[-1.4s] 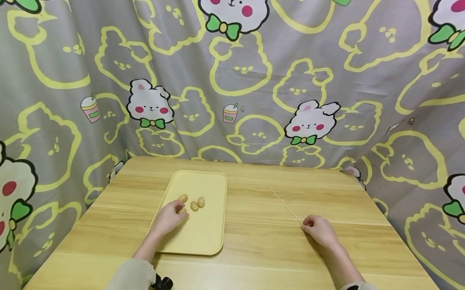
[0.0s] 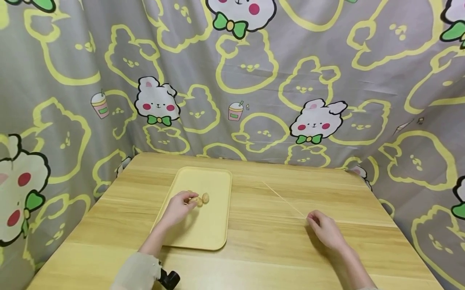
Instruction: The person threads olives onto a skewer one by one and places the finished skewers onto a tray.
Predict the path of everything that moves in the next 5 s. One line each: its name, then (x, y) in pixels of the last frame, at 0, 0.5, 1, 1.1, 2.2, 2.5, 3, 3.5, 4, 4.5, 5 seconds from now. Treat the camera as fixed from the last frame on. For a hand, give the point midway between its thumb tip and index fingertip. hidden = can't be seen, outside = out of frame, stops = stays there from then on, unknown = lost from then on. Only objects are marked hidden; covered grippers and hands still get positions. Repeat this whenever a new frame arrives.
thin wooden skewer: (291, 205) (280, 206) (271, 208) (267, 210) (262, 213) (262, 213) (260, 214) (258, 215) (256, 215) stops
yellow-brown olive: (193, 201) (202, 197) (210, 198) (212, 197) (214, 200) (215, 201) (217, 203) (219, 206) (222, 207) (223, 209) (227, 211)
left hand: (196, 200) (204, 197) (213, 199) (214, 199) (216, 202) (217, 202) (218, 203) (220, 206) (224, 208) (226, 209) (229, 210)
right hand: (309, 220) (302, 219) (293, 219) (291, 219) (287, 222) (286, 223) (284, 224) (282, 226) (279, 226) stops

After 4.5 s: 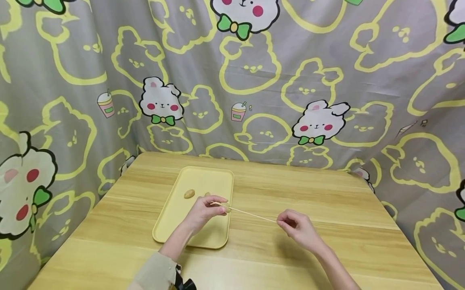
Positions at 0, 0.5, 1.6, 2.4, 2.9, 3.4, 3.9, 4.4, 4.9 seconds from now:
thin wooden skewer: (256, 215) (254, 215) (244, 215) (240, 214) (239, 212) (239, 212) (239, 211) (236, 211) (243, 209)
yellow-brown olive: (225, 208) (229, 210) (238, 214) (242, 215) (243, 216) (244, 216) (244, 214) (242, 214) (245, 212)
left hand: (228, 208) (231, 209) (240, 215) (246, 217) (247, 217) (247, 217) (246, 214) (243, 214) (243, 209)
right hand: (279, 226) (277, 224) (267, 225) (261, 223) (260, 222) (258, 221) (258, 221) (254, 220) (257, 219)

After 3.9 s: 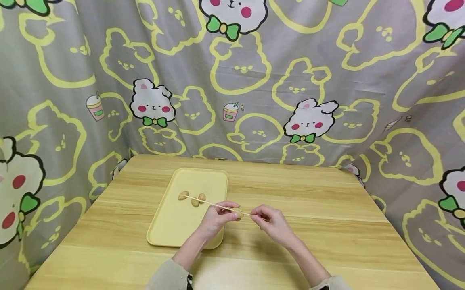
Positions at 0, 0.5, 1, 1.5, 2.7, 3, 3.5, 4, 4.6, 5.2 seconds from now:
thin wooden skewer: (232, 210) (229, 211) (236, 208) (251, 204) (262, 205) (262, 206) (263, 206) (265, 205) (264, 209) (264, 212)
yellow-brown olive: (238, 213) (236, 214) (239, 211) (253, 207) (264, 208) (264, 209) (266, 209) (269, 209) (270, 213) (271, 216)
yellow-brown olive: (183, 195) (183, 195) (183, 195) hidden (183, 195) (183, 195) (188, 189) (200, 188) (214, 192) (216, 196)
left hand: (239, 213) (237, 213) (237, 209) (203, 195) (182, 195) (181, 195) (189, 188) (201, 189) (216, 194) (217, 197)
right hand: (252, 219) (248, 219) (251, 217) (266, 214) (277, 215) (277, 216) (277, 216) (281, 216) (282, 218) (284, 221)

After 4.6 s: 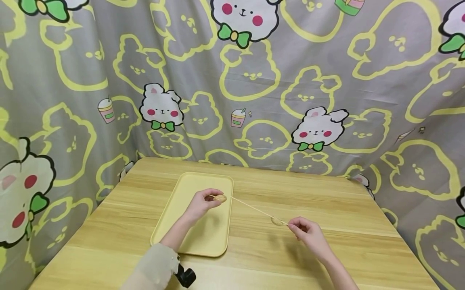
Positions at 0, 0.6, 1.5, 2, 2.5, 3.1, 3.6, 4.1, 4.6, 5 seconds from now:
thin wooden skewer: (270, 217) (271, 220) (268, 220) (264, 219) (260, 219) (257, 220) (252, 219) (249, 219) stops
yellow-brown olive: (277, 222) (278, 225) (279, 227) (276, 227) (273, 226) (269, 225) (262, 224) (258, 224) stops
yellow-brown olive: (220, 198) (222, 202) (226, 204) (227, 207) (230, 209) (233, 211) (234, 214) (238, 215) (241, 218) (242, 219)
left hand: (222, 200) (223, 203) (226, 204) (228, 206) (231, 210) (233, 211) (235, 213) (238, 215) (242, 219) (243, 220)
right hand: (289, 228) (292, 230) (294, 232) (291, 233) (287, 232) (283, 231) (275, 229) (270, 230) stops

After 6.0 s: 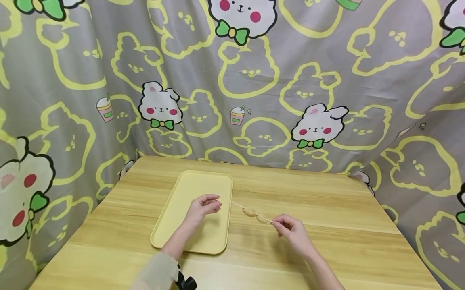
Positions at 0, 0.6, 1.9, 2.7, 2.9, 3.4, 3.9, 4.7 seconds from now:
thin wooden skewer: (257, 214) (263, 214) (267, 214) (263, 217) (263, 217) (265, 219) (271, 221) (266, 222)
yellow-brown olive: (262, 218) (268, 218) (272, 218) (269, 222) (270, 223) (273, 225) (279, 226) (276, 227)
yellow-brown olive: (249, 212) (255, 211) (259, 211) (257, 216) (258, 216) (260, 218) (265, 220) (262, 221)
yellow-brown olive: (199, 205) (199, 205) (202, 204) (213, 199) (215, 199) (219, 199) (223, 200) (221, 205)
left hand: (219, 202) (200, 195) (203, 205) (214, 198) (216, 199) (219, 200) (222, 201) (221, 205)
right hand: (273, 225) (279, 225) (283, 226) (281, 229) (282, 229) (285, 230) (292, 233) (288, 233)

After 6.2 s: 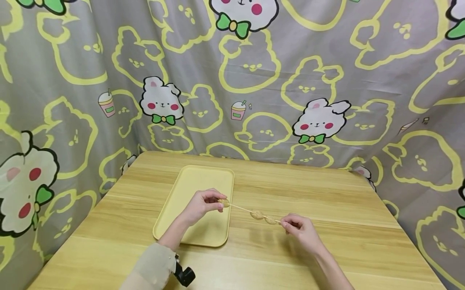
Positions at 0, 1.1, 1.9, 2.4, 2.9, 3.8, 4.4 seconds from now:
thin wooden skewer: (259, 214) (254, 214) (249, 213) (247, 213) (246, 213) (244, 215) (247, 212)
yellow-brown olive: (270, 220) (264, 219) (261, 218) (259, 218) (257, 217) (253, 220) (257, 218)
yellow-brown olive: (257, 215) (251, 214) (247, 214) (245, 213) (242, 213) (241, 215) (244, 213)
right hand: (282, 225) (276, 223) (272, 223) (269, 223) (267, 223) (264, 226) (267, 223)

